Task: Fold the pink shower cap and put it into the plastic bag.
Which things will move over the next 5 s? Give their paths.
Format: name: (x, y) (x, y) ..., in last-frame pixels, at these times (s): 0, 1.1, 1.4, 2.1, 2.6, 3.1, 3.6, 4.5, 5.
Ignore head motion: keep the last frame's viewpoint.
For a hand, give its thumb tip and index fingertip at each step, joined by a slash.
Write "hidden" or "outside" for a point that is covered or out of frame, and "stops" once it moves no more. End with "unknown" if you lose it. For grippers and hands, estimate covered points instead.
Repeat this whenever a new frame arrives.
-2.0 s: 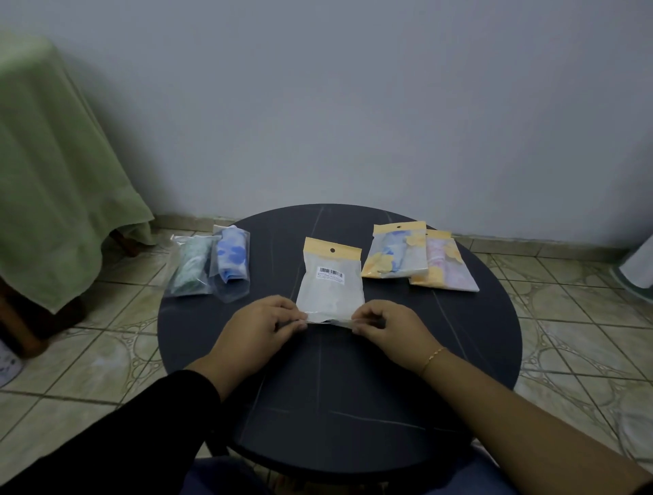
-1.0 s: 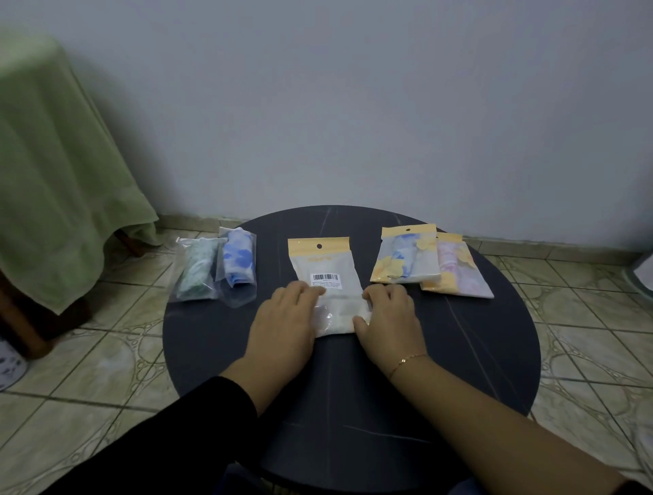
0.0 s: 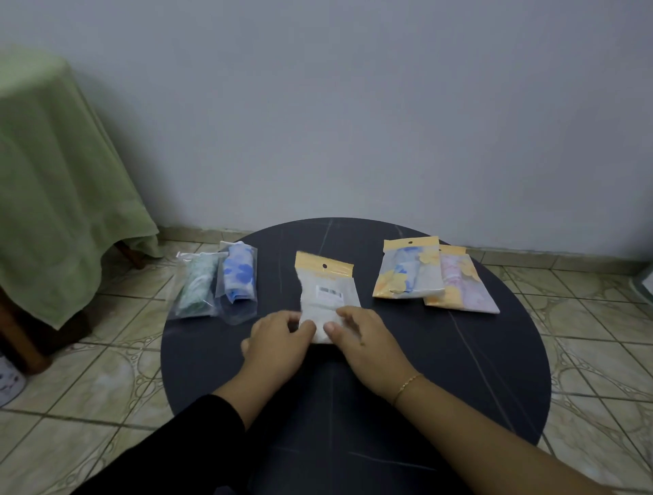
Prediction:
yellow-topped packet with purple patterned shower cap: (326, 298) (327, 321) (327, 321) (325, 330) (360, 262) stops
clear bag with blue patterned shower cap: (238, 280) (238, 280) (238, 280) (238, 280) (238, 280) (238, 280) (235, 268) (314, 306) (310, 301)
left hand: (314, 318)/(310, 325) (328, 314)/(327, 285) (330, 319)/(327, 291) (337, 393)/(327, 319) (358, 288)/(351, 264) (359, 284)/(358, 260) (257, 297)/(247, 264) (275, 353)/(305, 334) (285, 360)/(311, 313)
right hand: (327, 321)/(333, 307) (329, 314)/(334, 287) (326, 317)/(331, 292) (353, 322)/(365, 353) (365, 273)/(373, 258) (367, 265)/(369, 258) (262, 305)/(249, 289) (348, 366)/(310, 340) (332, 349)/(320, 323)

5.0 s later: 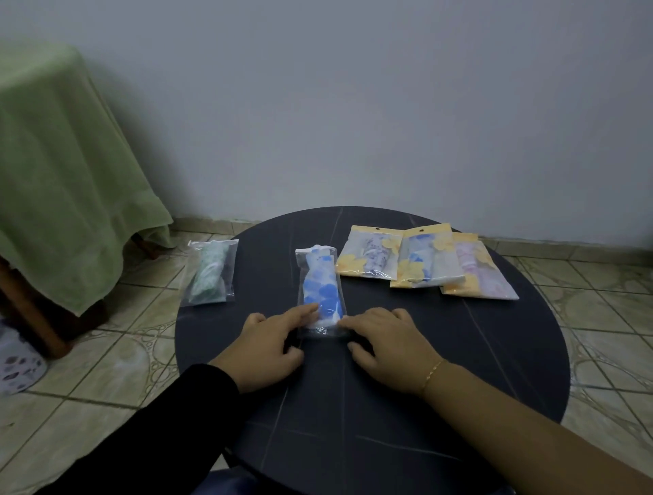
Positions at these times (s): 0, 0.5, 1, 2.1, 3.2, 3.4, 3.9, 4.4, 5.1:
clear bag with blue patterned shower cap: (321, 289) (323, 294) (322, 294) (319, 299) (308, 282) (324, 257) (328, 238) (329, 240) (322, 248)
left hand: (297, 346)/(323, 300) (315, 327)/(310, 293) (299, 332)/(313, 328) (315, 294)/(319, 315) (306, 279)/(303, 268) (315, 275)/(319, 261) (337, 262)/(334, 246) (334, 285)/(331, 264) (215, 297)/(220, 279)
right hand: (344, 336)/(331, 310) (338, 321)/(337, 310) (336, 333)/(309, 324) (327, 297)/(330, 337) (311, 301)/(320, 319) (321, 265)/(327, 286) (357, 267)/(377, 248) (350, 263)/(370, 240) (262, 329)/(265, 280)

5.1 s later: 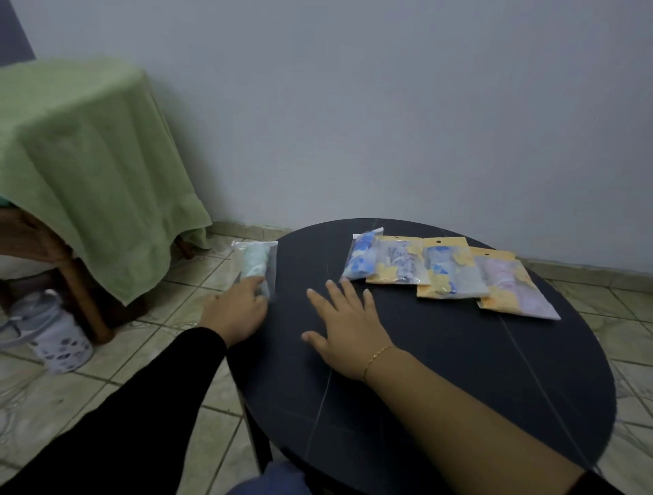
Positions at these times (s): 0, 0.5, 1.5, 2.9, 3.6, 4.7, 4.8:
clear bag with green shower cap: (254, 270) (306, 314) (304, 313) (311, 309) (342, 320) (334, 321) (329, 319)
left hand: (260, 295)/(264, 280) (312, 370)/(317, 337) (304, 345)/(298, 334) (302, 340)/(281, 341) (337, 319)/(346, 314) (337, 305)/(332, 285) (334, 311)/(335, 307)
right hand: (304, 328)/(308, 283) (329, 354)/(322, 323) (326, 336)/(327, 338) (333, 346)/(329, 347) (366, 326)/(373, 340) (358, 322)/(369, 306) (355, 326)/(360, 321)

